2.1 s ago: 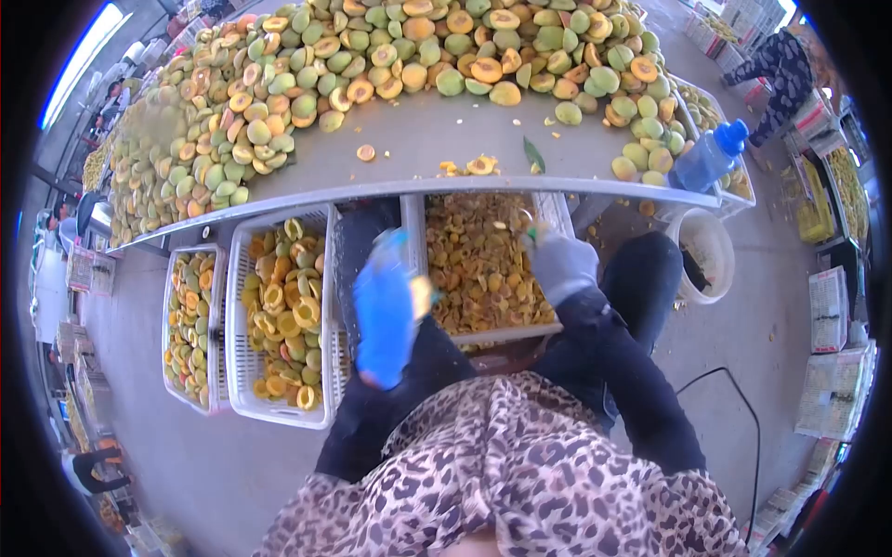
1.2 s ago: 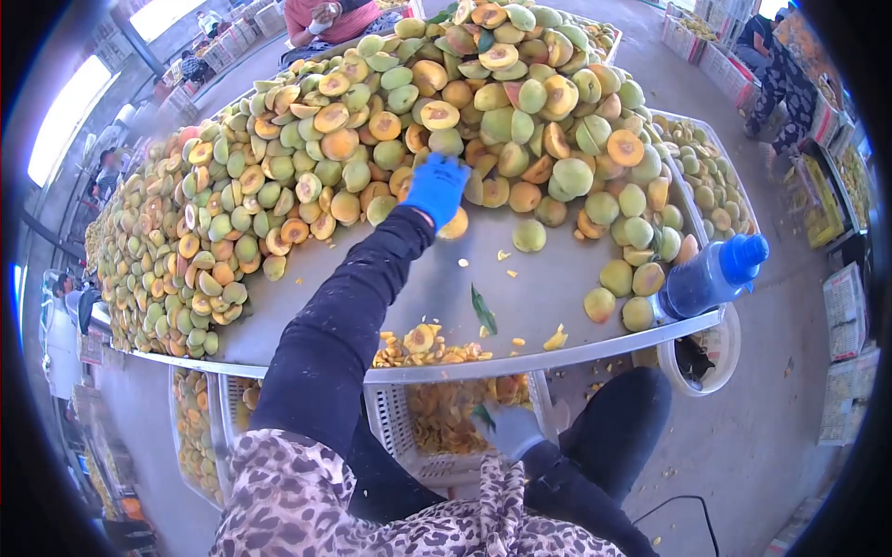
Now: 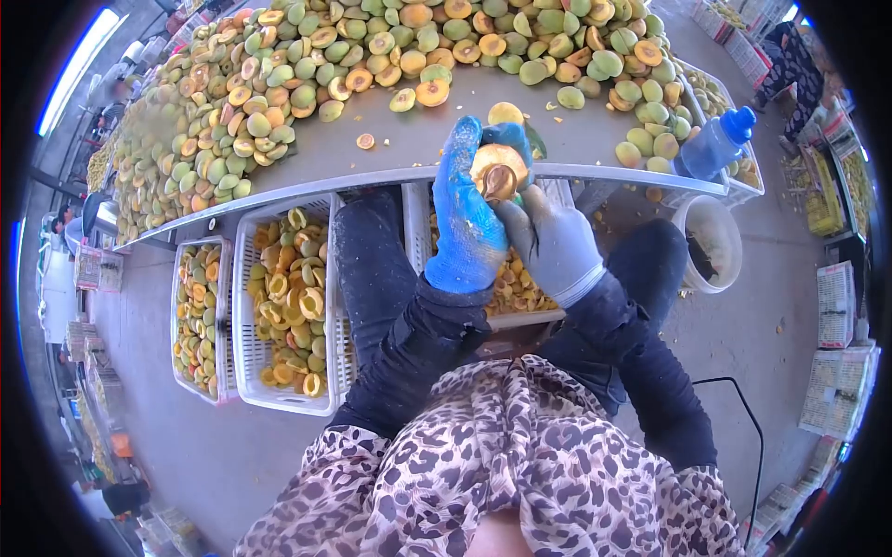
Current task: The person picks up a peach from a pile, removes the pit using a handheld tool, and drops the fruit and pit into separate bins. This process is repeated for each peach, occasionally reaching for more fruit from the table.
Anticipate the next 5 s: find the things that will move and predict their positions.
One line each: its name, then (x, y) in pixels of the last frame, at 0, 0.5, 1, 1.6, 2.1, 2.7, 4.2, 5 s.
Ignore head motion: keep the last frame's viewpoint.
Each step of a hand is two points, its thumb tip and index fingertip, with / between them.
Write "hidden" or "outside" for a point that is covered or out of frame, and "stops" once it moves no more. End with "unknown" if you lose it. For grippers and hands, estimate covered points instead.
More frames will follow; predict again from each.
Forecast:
green-handled pitting tool: (517, 203) (524, 241) (530, 256) (486, 201) (517, 248) (558, 174) (513, 270) (470, 248)
orange-fleshed peach half: (498, 171) (511, 190) (502, 192) (454, 214) hidden hidden hidden hidden
yellow-skinned peach half: (505, 117) (505, 117) (505, 117) (505, 117) (505, 117) (511, 118) (474, 190) (443, 265)
left hand: (469, 144)/(485, 126) (493, 151)/(506, 146) (471, 154)/(503, 162) (464, 209)/(449, 179) (444, 147)/(437, 116) (512, 105)/(522, 104) (429, 160)/(478, 151) (425, 246)/(438, 232)
right hand: (500, 209)/(517, 213) (515, 219)/(521, 245) (531, 231)/(534, 287) (485, 208)/(506, 205) (509, 252)/(527, 251) (550, 180)/(559, 183) (514, 245)/(519, 307) (487, 251)/(492, 247)

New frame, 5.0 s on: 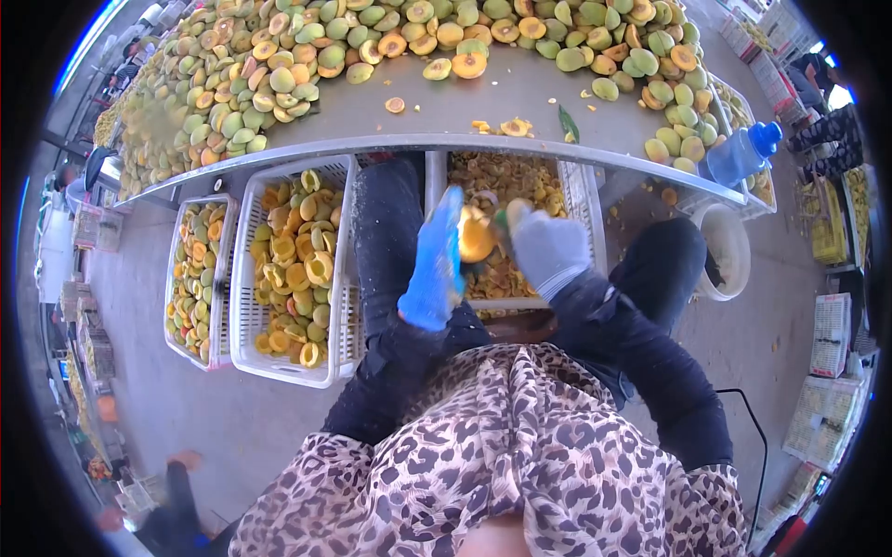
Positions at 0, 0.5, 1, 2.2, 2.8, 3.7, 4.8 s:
green-handled pitting tool: (502, 220) (534, 221) (521, 234) (498, 214) (539, 238) (574, 208) (540, 127)
yellow-green peach half: (438, 68) (438, 68) hidden (479, 184) (511, 182) hidden hidden
orange-fleshed peach half: (470, 64) (470, 64) (470, 64) (470, 64) (470, 64) (470, 64) (512, 105)
left hand: (459, 211)/(470, 200) (340, 185)/(335, 173) (454, 66)/(441, 61) (425, 131)/(493, 143) (473, 115)/(533, 149) (388, 202)/(390, 200) (515, 85)/(514, 81)
right hand: (519, 225)/(524, 222) (526, 225)/(545, 222) (516, 236)/(530, 235) (494, 217)/(488, 248) (543, 209)/(538, 273) (563, 211)/(580, 210) (541, 134)/(538, 143)

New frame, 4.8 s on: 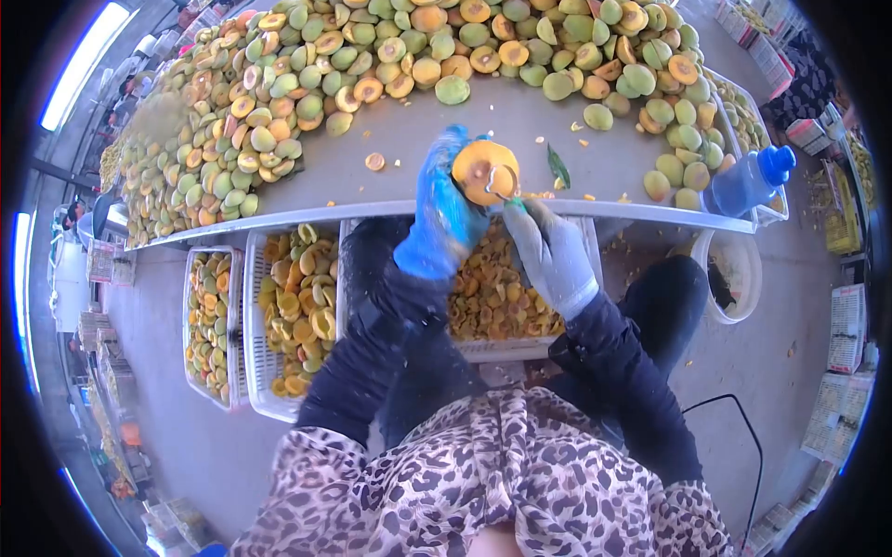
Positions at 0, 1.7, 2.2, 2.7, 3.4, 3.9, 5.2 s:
green-handled pitting tool: (513, 203) (503, 275) (632, 178) (572, 105) (533, 140) (527, 140) (538, 130)
orange-fleshed peach half: (485, 171) (471, 283) hidden hidden hidden hidden hidden
green peach half: (452, 89) (452, 89) (452, 89) (452, 89) (456, 131) (454, 190) (454, 190)
left hand: (483, 156)/(484, 145) (477, 287)/(477, 263) (318, 266)/(316, 252) (405, 87)/(395, 73) (488, 78)/(472, 67) (413, 17)/(384, 22) (511, 80)/(500, 73)
right hand: (512, 216)/(512, 219) (512, 282)/(525, 280) (621, 181)/(637, 181) (562, 110)/(573, 104) (524, 145)/(538, 142) (520, 143)/(532, 139) (527, 133)/(541, 136)

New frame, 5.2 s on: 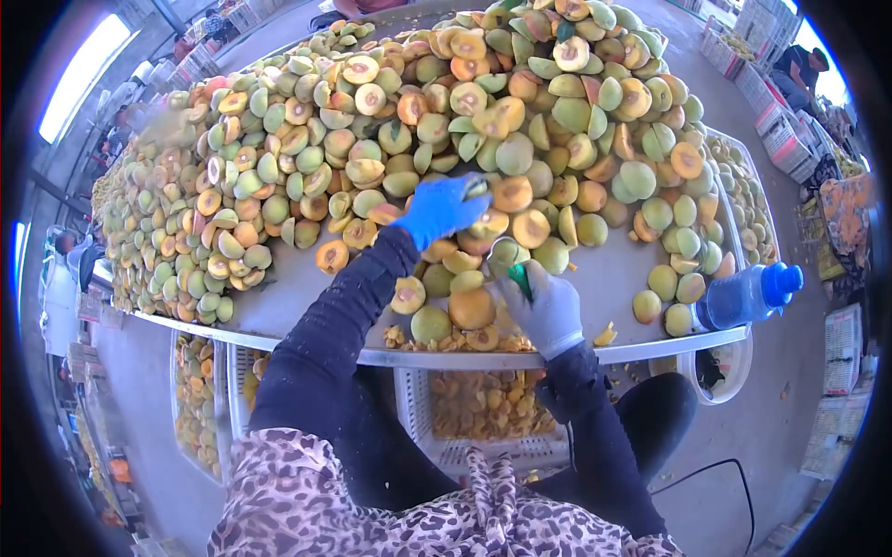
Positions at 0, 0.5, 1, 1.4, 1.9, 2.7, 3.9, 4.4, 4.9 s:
green-handled pitting tool: (517, 274) (545, 272) (536, 275) (548, 267) (488, 397) (455, 489) (451, 538) (469, 519) (469, 462)
pale yellow peach half: hidden hidden hidden hidden (444, 382) (428, 480) (426, 530) (444, 472) (429, 473)
left hand: (490, 197)/(479, 181) (577, 108)/(564, 78) (558, 162)/(555, 139) (518, 188)/(505, 156) (432, 366)/(443, 331) (423, 485)/(384, 409) (404, 513)/(453, 508) (389, 437)/(436, 439) (396, 459)/(415, 438)
right hand: (504, 280)/(521, 279) (529, 275)/(543, 265) (523, 277)/(536, 271) (534, 273)/(545, 270) (478, 413)/(489, 398) (443, 501)/(458, 485) (445, 532)/(467, 548) (483, 499)/(479, 542) (457, 472)/(485, 465)

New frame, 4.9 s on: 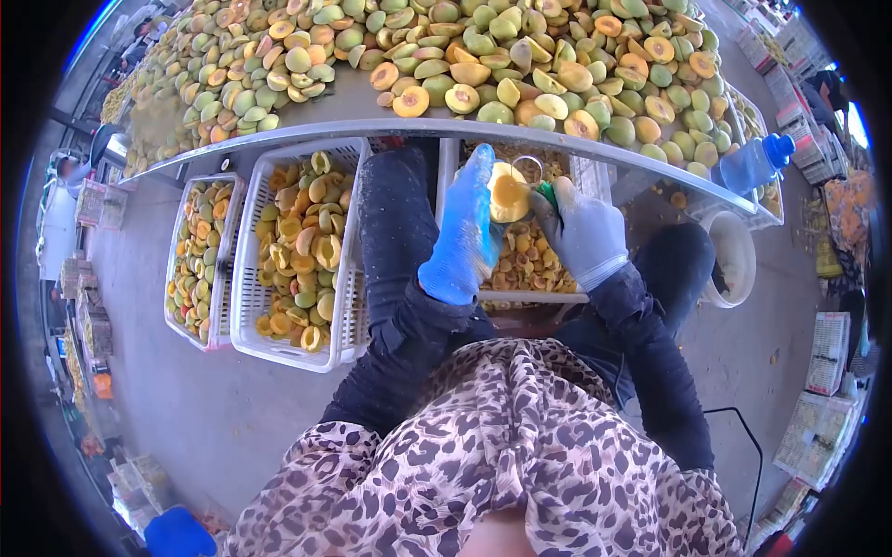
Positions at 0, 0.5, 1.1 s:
green-handled pitting tool: (545, 192) (561, 220) (503, 189)
pale yellow peach half: (507, 192) (287, 230) hidden
yellow-fleshed peach half: (411, 102) (411, 102) (428, 84)
left hand: (480, 163)/(498, 152) (335, 144)/(325, 136) (438, 90)/(431, 70)
right hand: (534, 199)/(558, 204) (550, 220)/(569, 221) (500, 197)/(505, 189)

